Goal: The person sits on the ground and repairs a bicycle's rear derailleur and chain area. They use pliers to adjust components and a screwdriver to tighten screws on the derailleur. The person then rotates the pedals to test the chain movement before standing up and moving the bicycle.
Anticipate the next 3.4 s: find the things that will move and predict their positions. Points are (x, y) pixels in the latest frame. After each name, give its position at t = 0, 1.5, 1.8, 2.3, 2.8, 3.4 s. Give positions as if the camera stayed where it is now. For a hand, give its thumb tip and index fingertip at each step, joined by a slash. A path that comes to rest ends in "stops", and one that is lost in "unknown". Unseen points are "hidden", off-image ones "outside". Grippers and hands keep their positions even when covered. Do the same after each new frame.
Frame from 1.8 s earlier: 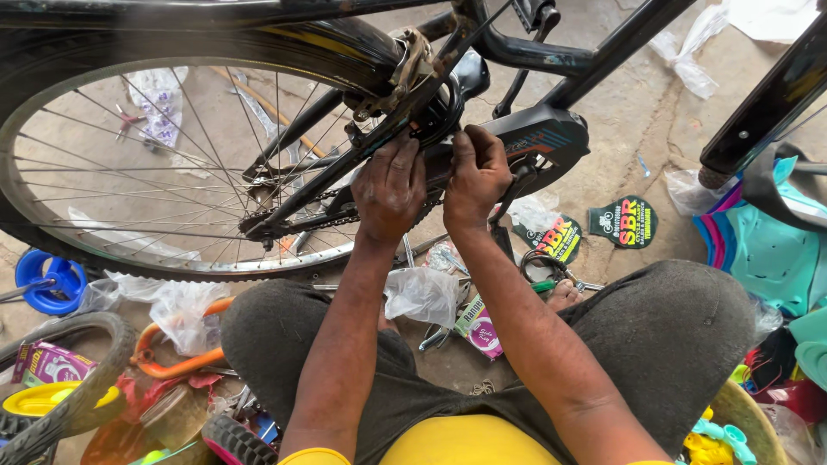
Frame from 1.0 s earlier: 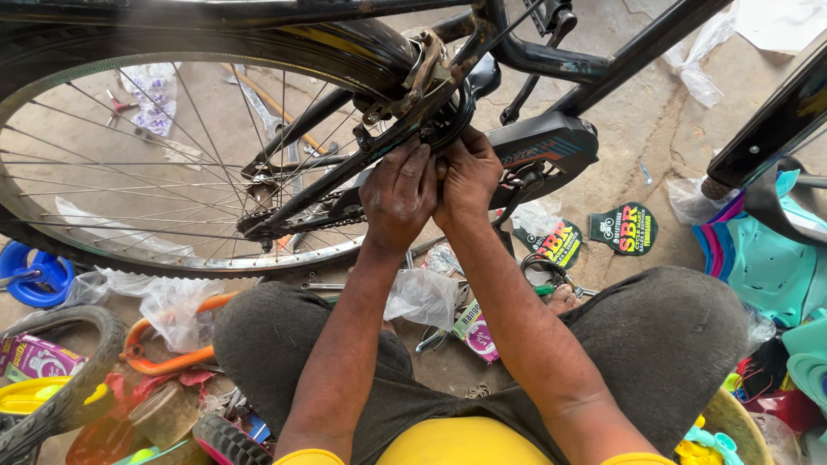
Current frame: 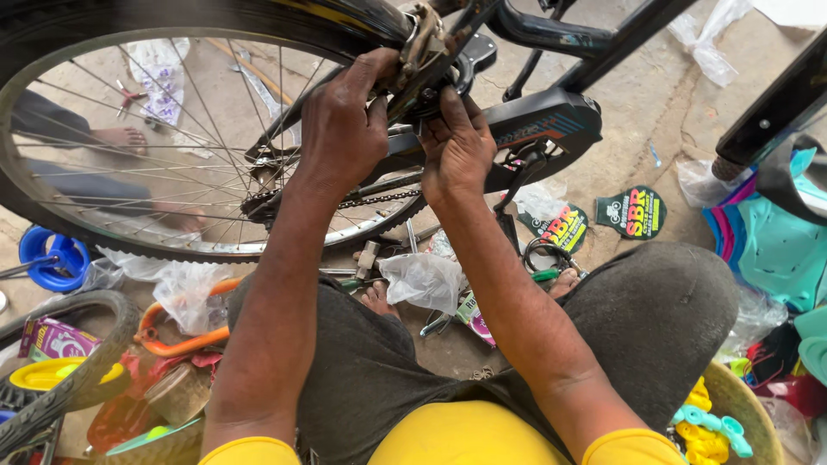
left hand: (382, 102)/(391, 58) (378, 124)/(380, 79) (402, 132)/(386, 79) (402, 107)/(388, 89) (408, 103)/(396, 89) (417, 117)/(401, 98)
right hand: (451, 96)/(454, 91) (409, 111)/(399, 101) (416, 128)/(409, 104) (409, 136)/(406, 107) (397, 124)/(409, 101) (397, 138)/(407, 108)

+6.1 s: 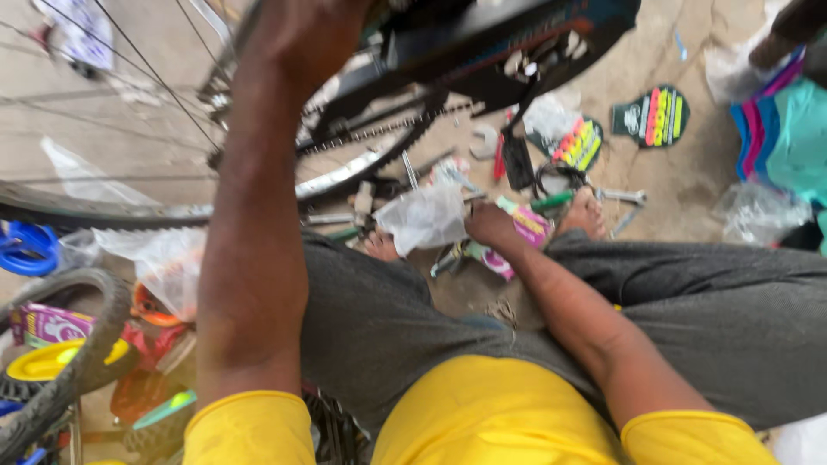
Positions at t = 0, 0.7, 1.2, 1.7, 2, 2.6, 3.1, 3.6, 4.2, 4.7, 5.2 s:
metal pliers: hidden hidden hidden (406, 233) (372, 194) (354, 77) (350, 66) (351, 85) (348, 95) (352, 81) (362, 82)
right hand: (472, 218)/(478, 213) (457, 228)/(461, 220) (458, 233)/(457, 216) (371, 240)/(383, 239) (362, 235)/(360, 222) (333, 133)/(309, 111) (335, 106)/(296, 102) (306, 113)/(309, 132) (319, 110)/(307, 127) (338, 139)/(299, 103) (339, 135)/(307, 114)

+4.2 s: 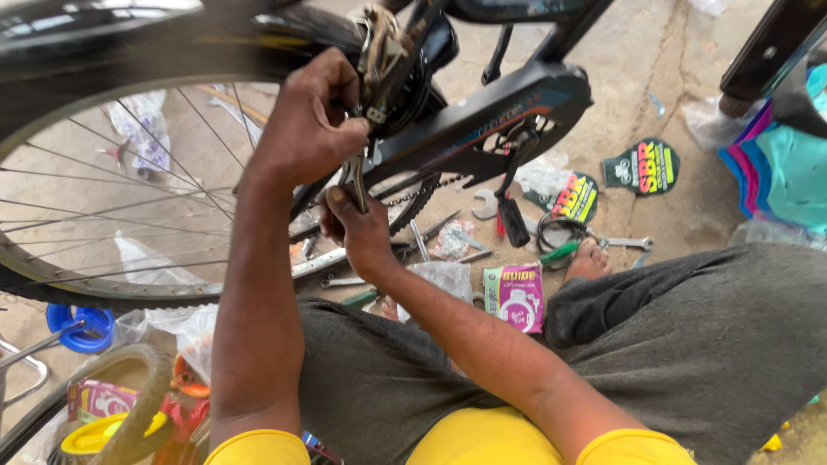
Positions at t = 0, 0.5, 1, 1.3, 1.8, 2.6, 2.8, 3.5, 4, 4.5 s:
metal pliers: (354, 174) (354, 166) (363, 165) (373, 170) (369, 152) (375, 143) (371, 142) (354, 150) (360, 154) (363, 170)
left hand: (358, 122)/(345, 102) (353, 112)/(341, 101) (361, 129)/(349, 105) (351, 130)/(352, 108) (368, 124)/(353, 102) (349, 112)/(350, 100) (351, 111)/(350, 97) (349, 111)/(341, 97) (356, 118)/(348, 102) (368, 130)/(362, 102)
right hand: (331, 189)/(321, 203) (345, 212)/(313, 185) (346, 209)/(320, 193) (339, 206)/(329, 212) (349, 193)/(316, 185) (320, 180)/(327, 191) (320, 182)/(321, 192) (338, 246)/(309, 172) (338, 243)/(314, 161) (332, 192)/(316, 165)

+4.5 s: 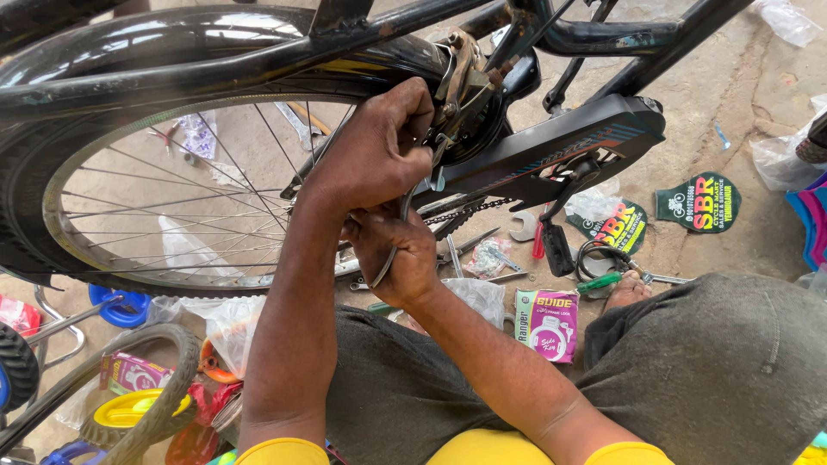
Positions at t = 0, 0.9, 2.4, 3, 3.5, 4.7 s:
metal pliers: (410, 196) (401, 220) (419, 188) (425, 191) (431, 219) (453, 214)
left hand: (421, 160)/(417, 133) (448, 177)/(434, 125) (410, 157)/(410, 137) (411, 153)/(412, 133) (402, 146)/(394, 134) (409, 138)/(399, 137)
right hand: (378, 216)/(364, 187) (374, 224)/(366, 201) (403, 246)/(375, 212) (410, 234)/(389, 196) (419, 259)/(408, 223) (439, 257)/(430, 222)

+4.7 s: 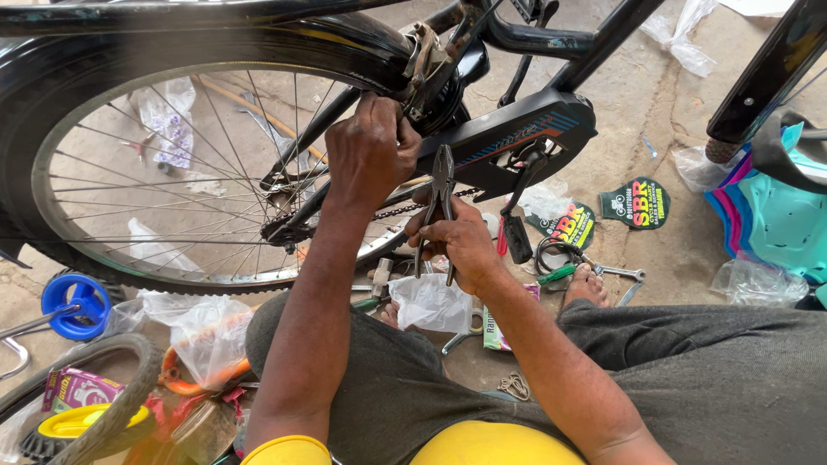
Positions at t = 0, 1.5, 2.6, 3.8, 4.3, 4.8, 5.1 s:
metal pliers: (441, 194) (388, 168) (388, 155) (377, 257) (410, 258) (436, 260) (436, 260)
left hand: (402, 122)/(394, 119) (369, 125)/(388, 100) (389, 120)/(398, 104) (408, 112)/(392, 121) (412, 117)/(400, 115) (403, 128)/(392, 111) (407, 116)/(399, 110)
right hand: (429, 232)/(419, 203) (374, 188)/(353, 190) (347, 187)/(346, 192) (396, 277)/(401, 280) (470, 209)/(472, 207) (466, 202)/(471, 200) (455, 210)/(462, 207)

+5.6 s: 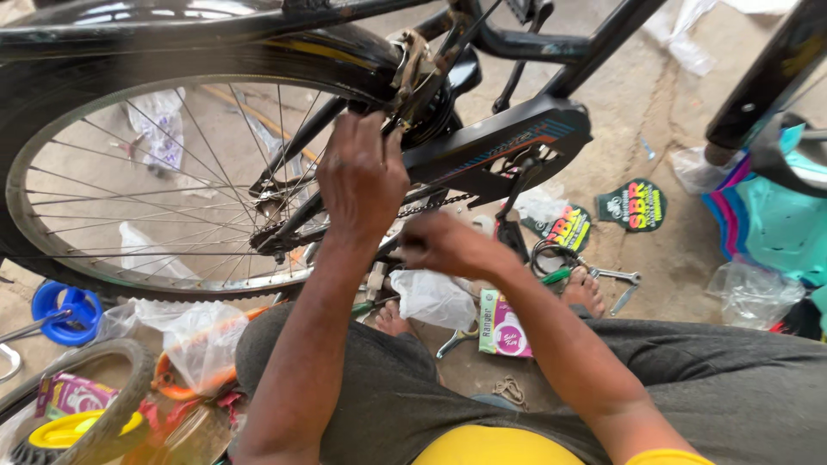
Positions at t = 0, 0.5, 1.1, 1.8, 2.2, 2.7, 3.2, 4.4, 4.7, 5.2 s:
left hand: (395, 135)/(383, 125) (427, 188)/(435, 194) (356, 147)/(363, 141) (350, 132)/(348, 122) (350, 134)/(349, 119) (352, 139)/(350, 115) (353, 138)/(351, 116) (363, 153)/(361, 119) (375, 138)/(365, 113) (353, 141)/(356, 135)
right hand: (414, 254)/(415, 245) (436, 196)/(437, 184) (389, 149)/(391, 140) (368, 137)/(371, 136) (367, 134)/(373, 133) (369, 132)/(372, 122) (373, 131)/(370, 122) (377, 132)/(387, 112) (383, 129)/(386, 114) (382, 129)/(379, 113)

